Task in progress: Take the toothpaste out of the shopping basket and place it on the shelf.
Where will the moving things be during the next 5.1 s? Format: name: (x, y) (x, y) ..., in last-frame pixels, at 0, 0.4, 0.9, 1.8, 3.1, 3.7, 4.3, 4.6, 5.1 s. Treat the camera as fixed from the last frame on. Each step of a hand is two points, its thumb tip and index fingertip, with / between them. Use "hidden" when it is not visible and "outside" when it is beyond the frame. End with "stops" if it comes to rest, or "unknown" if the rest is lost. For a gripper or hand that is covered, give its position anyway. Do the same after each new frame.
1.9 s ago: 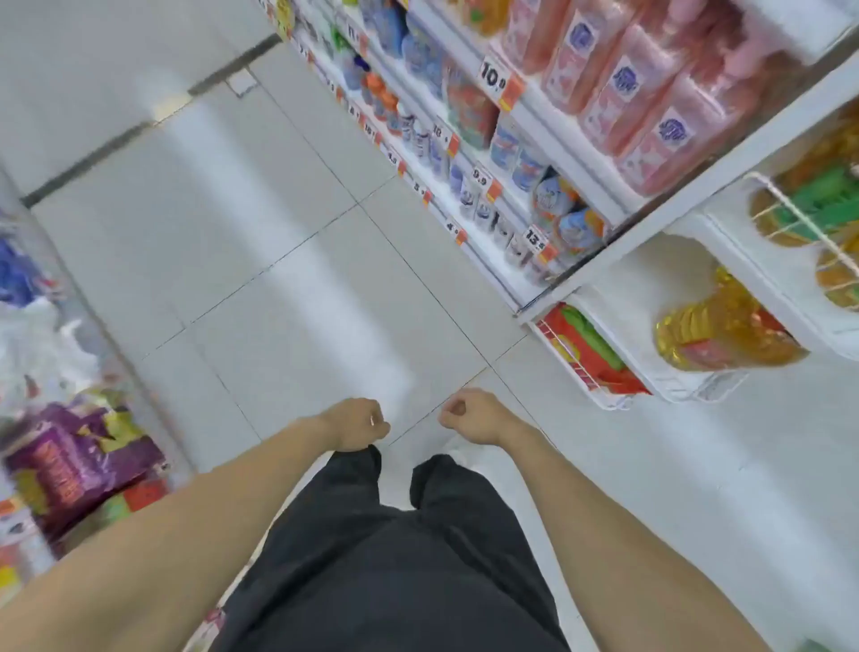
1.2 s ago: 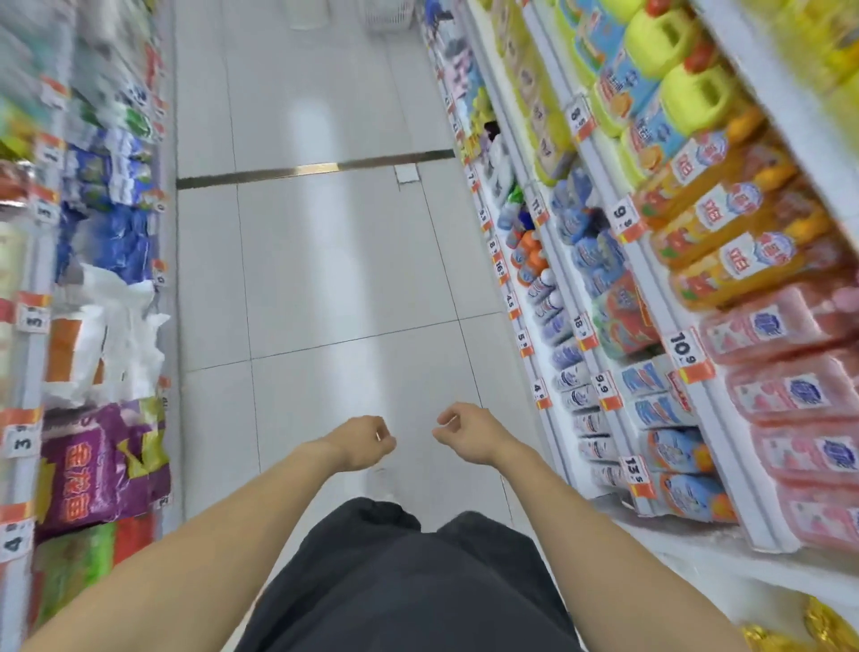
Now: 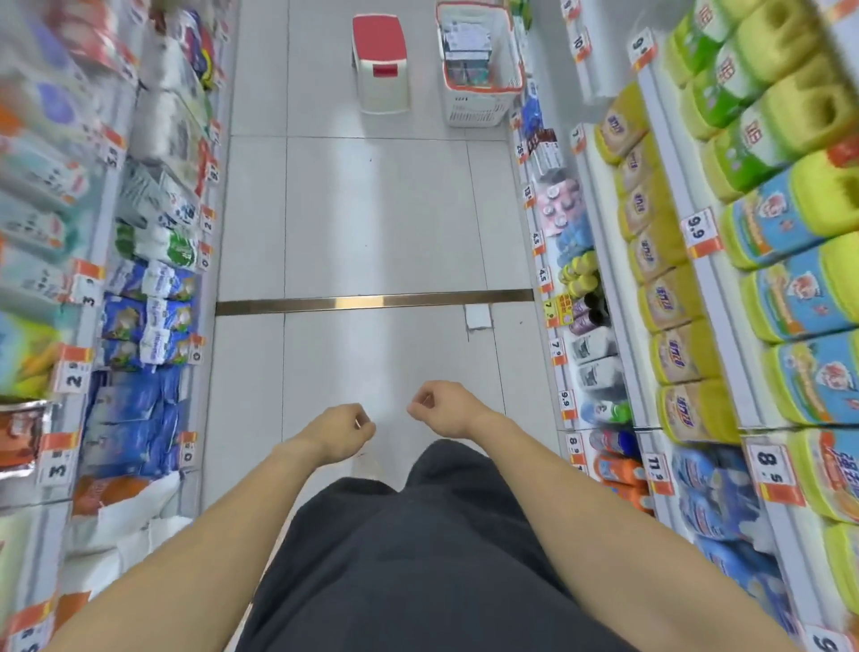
white toothpaste box with green badge: hidden hidden hidden hidden (465, 32) (465, 32) (465, 32) (460, 35) (459, 10)
left hand: (371, 424)/(366, 428) (358, 255)/(353, 265) (307, 84)/(306, 98) outside outside outside (475, 35)/(494, 42) (466, 43)/(485, 49) (467, 20)/(482, 20)
right hand: (409, 407)/(416, 407) (406, 247)/(410, 253) (355, 84)/(361, 95) outside outside outside (481, 46)/(489, 49) (470, 42)/(486, 57) (469, 25)/(473, 40)

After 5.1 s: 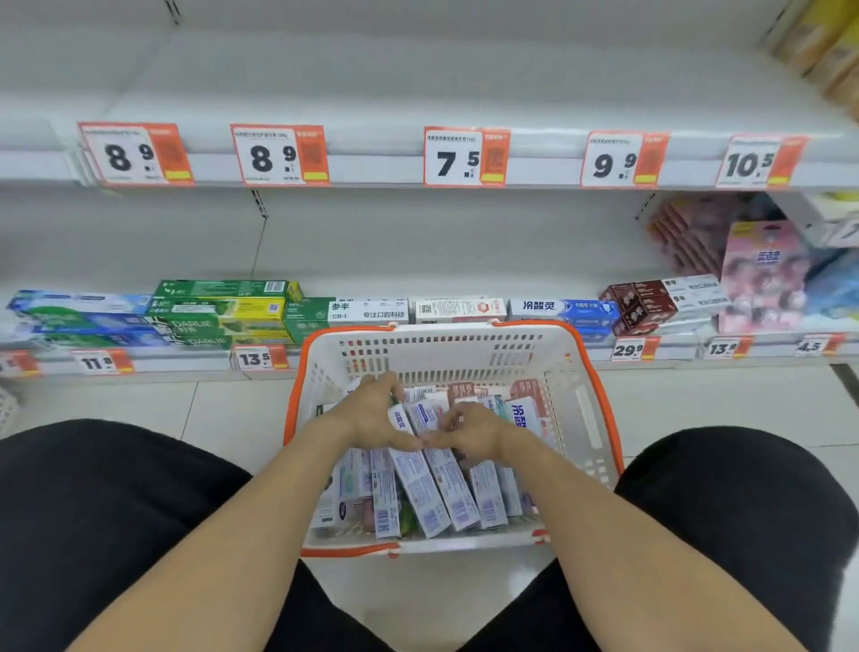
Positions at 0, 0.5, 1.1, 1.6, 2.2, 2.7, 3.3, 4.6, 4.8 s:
white toothpaste box with green badge: (417, 473) (381, 399) (434, 260) (499, 228) (543, 193) (692, 96) (819, 96) (835, 114) (856, 101)
white toothpaste box with blue badge: (446, 468) (457, 442) (548, 203) (561, 169) (629, 102) (636, 108) (644, 114) (682, 113) (678, 113)
left hand: (423, 446)/(404, 399) (362, 347)/(336, 350) (391, 176)/(383, 232) (446, 149)/(440, 190) (470, 157)/(480, 179) (601, 38)/(598, 79) (674, 161)/(669, 100) (732, 139)/(716, 101) (748, 124)/(768, 66)
right hand: (417, 438)/(438, 429) (446, 442)/(447, 421) (549, 204)/(524, 198) (571, 174)/(543, 164) (632, 123)/(612, 82) (684, 125)/(657, 84) (845, 110)/(835, 68) (806, 145)/(839, 92) (810, 119)/(849, 62)

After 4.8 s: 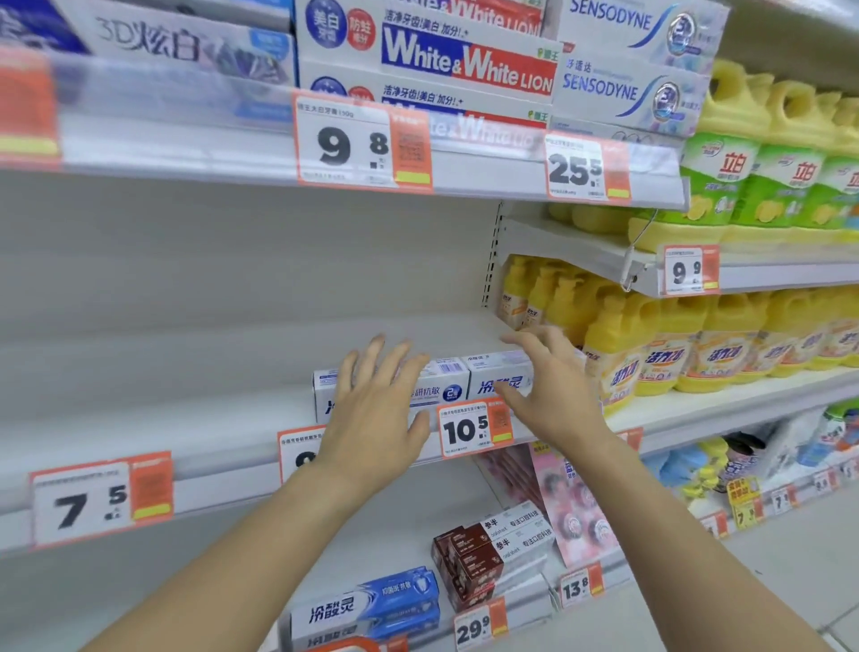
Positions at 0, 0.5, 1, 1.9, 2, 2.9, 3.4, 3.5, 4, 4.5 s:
white toothpaste box with blue badge: outside outside outside outside outside outside (241, 414) (258, 391) (372, 342) (388, 358)
white toothpaste box with green badge: outside outside outside outside outside outside (409, 383) (444, 383) (487, 414) (473, 434)
left hand: (429, 406)/(429, 354) outside outside outside outside (133, 628)/(166, 607) (129, 402)/(172, 411) (177, 384)/(207, 391) (351, 307)/(335, 325) (342, 358)/(340, 357)
right hand: (493, 385)/(500, 340) outside outside outside outside (199, 607)/(222, 571) (437, 324)/(444, 292) (469, 317)/(476, 292) (501, 342)/(508, 327) (475, 364)/(485, 353)

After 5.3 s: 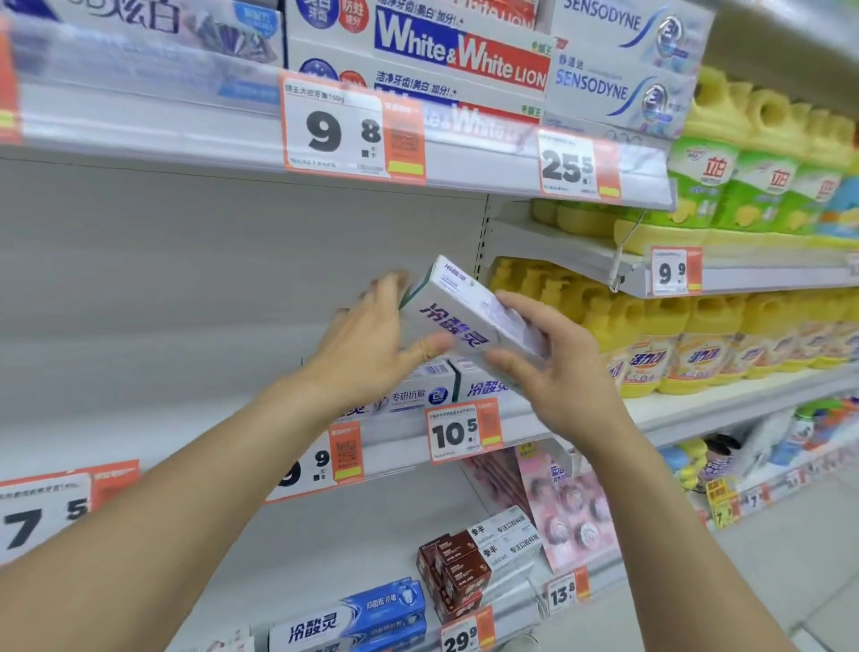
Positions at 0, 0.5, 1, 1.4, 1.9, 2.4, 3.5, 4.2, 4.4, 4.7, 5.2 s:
white toothpaste box with green badge: (476, 320) (494, 319) (496, 348) stops
left hand: (453, 337)/(415, 284) (418, 390)/(390, 354) (419, 389)/(392, 353) (423, 386)/(415, 336) (424, 390)/(419, 341) (385, 417)/(403, 382) outside outside outside outside outside
right hand: (490, 351)/(494, 296) (504, 327)/(491, 295) (504, 347)/(487, 330) (480, 357)/(469, 344) (455, 387)/(455, 342) (429, 404)/(433, 384) outside outside outside outside outside

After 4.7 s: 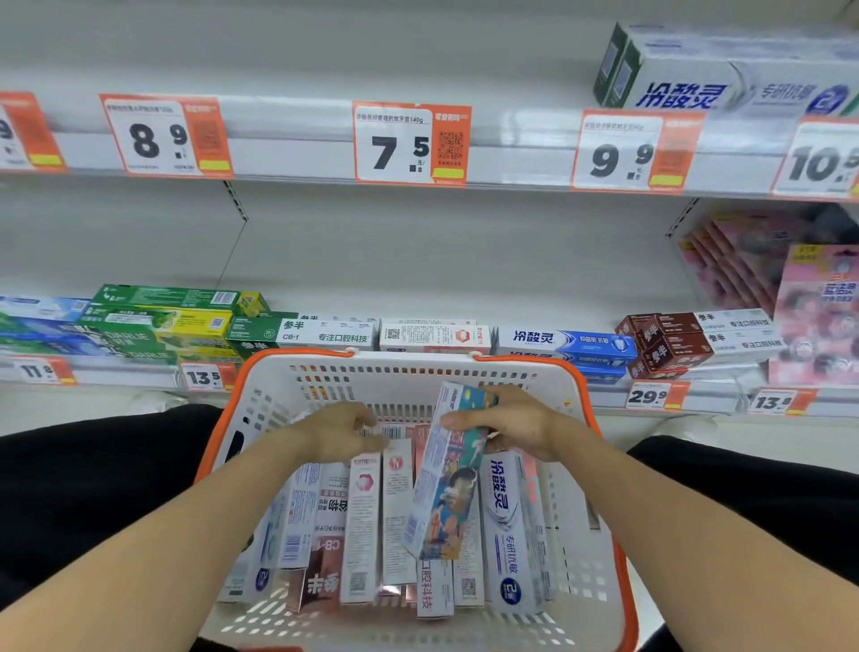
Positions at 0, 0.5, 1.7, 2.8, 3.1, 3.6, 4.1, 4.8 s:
green-badge toothpaste box with colourful back: (450, 472) (441, 482) (453, 471) (464, 469) (475, 456) (502, 356) (617, 285) outside
white toothpaste box with green badge: (301, 511) (302, 535) (389, 500) (437, 506) (432, 475) (471, 415) (563, 361) outside
left hand: (391, 440)/(376, 418) (341, 470)/(334, 435) (391, 427)/(366, 440) (435, 434)/(418, 434) (433, 403)/(427, 395) (440, 316)/(413, 326) (508, 248)/(488, 268) outside
right hand: (444, 427)/(449, 420) (427, 434)/(435, 428) (427, 432)/(435, 423) (421, 460)/(430, 425) (436, 387)/(438, 424) (513, 351)/(498, 343) (623, 310)/(593, 278) outside

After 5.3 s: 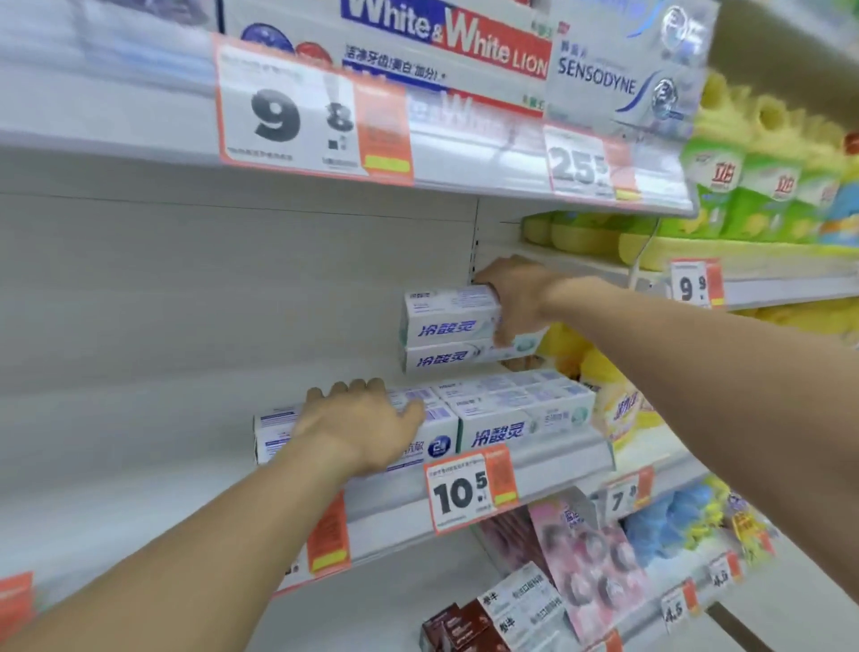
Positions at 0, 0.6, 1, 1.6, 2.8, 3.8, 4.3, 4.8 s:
green-badge toothpaste box with colourful back: (470, 313) (480, 328) (461, 354) (461, 366) (463, 359) stops
white toothpaste box with green badge: (472, 354) (484, 371) (484, 371) (484, 371) (484, 371) hidden hidden hidden
left hand: (412, 398)/(373, 397) (413, 400)/(377, 402) (412, 399)/(380, 404) (409, 400)/(377, 403) (341, 561)/(354, 539) outside outside outside
right hand: (498, 346)/(481, 308) (498, 355)/(483, 328) (496, 347)/(469, 343) (433, 381)/(426, 354) (402, 651)/outside outside outside outside

